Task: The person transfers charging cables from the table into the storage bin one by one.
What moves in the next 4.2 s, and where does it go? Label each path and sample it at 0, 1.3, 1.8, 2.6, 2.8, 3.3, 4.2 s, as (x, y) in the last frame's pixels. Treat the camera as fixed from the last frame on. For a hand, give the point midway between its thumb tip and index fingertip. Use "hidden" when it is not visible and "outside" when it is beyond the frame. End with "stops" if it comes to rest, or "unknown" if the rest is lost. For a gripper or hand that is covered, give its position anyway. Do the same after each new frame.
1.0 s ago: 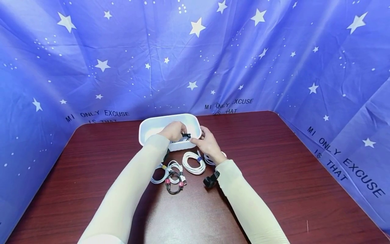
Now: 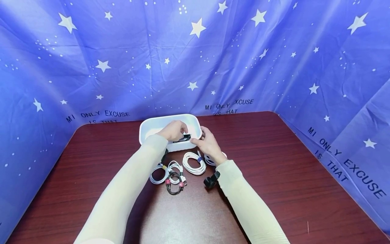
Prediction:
left hand: (189, 135) (187, 136) (187, 139) (182, 145) (180, 148) (175, 158) (170, 167)

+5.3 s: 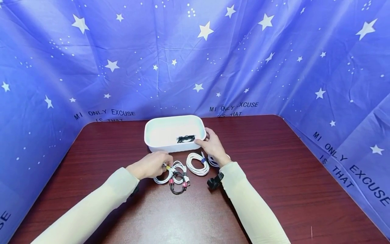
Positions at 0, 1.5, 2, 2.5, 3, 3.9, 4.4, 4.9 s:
white cable with yellow tie: (162, 174) (161, 176) (161, 176) (160, 175) (160, 172) (161, 161) (161, 149) (160, 140)
left hand: (171, 169) (167, 168) (167, 168) (167, 167) (166, 163) (168, 152) (167, 141) (165, 133)

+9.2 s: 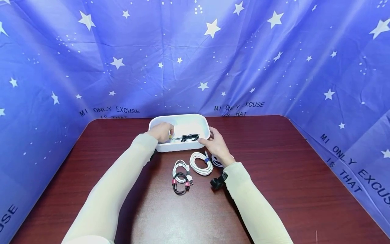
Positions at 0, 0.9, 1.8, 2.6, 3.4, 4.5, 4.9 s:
left hand: (173, 136) (172, 132) (178, 134) (178, 138) (180, 144) (180, 153) (182, 160)

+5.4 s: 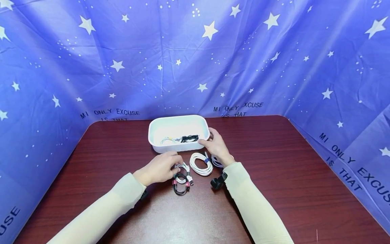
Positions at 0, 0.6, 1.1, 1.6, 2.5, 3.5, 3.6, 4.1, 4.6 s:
black cable with red connectors: (181, 184) (181, 184) (181, 184) (181, 184) (180, 185) (180, 182) (180, 182) (180, 180) (181, 174)
left hand: (185, 169) (187, 174) (187, 176) (187, 176) (187, 177) (186, 175) (187, 175) (186, 172) (186, 167)

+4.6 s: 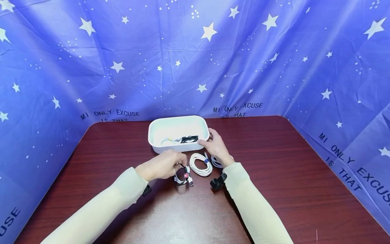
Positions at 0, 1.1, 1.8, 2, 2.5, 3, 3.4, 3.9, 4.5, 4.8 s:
black cable with red connectors: (180, 175) (176, 161) (172, 150) (172, 149) (169, 142) (168, 136) (167, 136) (168, 138) stops
left hand: (186, 167) (182, 154) (177, 143) (175, 141) (172, 135) (171, 130) (170, 129) (170, 133) (171, 136) (171, 136)

